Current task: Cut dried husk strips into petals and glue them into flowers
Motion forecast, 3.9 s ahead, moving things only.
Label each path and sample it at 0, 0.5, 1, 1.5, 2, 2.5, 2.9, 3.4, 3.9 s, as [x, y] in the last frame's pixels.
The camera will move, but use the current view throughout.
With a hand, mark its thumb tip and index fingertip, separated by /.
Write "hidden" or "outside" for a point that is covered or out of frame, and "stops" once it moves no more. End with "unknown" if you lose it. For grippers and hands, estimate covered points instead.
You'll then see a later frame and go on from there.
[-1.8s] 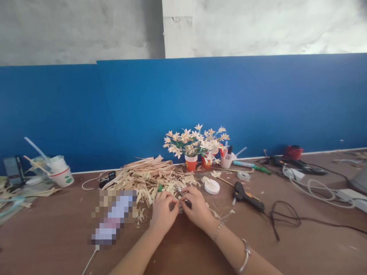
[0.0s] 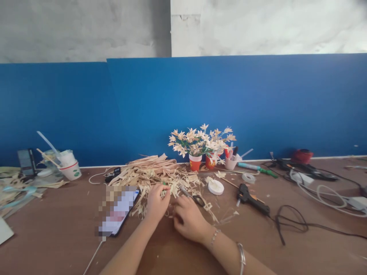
small dried husk petal: [165, 192] [182, 201] [182, 200] [183, 200] [183, 199] [182, 200] [182, 201] hidden hidden
left hand: [167, 191]/[170, 191] [178, 204]/[181, 206] [178, 203]/[180, 207] [177, 199]/[178, 204] [179, 203]/[181, 205] [179, 203]/[180, 207] [176, 202]/[178, 206] [169, 204]/[175, 203] [170, 205]/[180, 201]
right hand: [178, 217]/[174, 218] [186, 204]/[183, 204] [186, 202]/[185, 207] [191, 198]/[188, 198] [186, 202]/[183, 204] [187, 202]/[186, 207] [189, 199]/[187, 203] [188, 206]/[184, 211] [193, 207]/[187, 211]

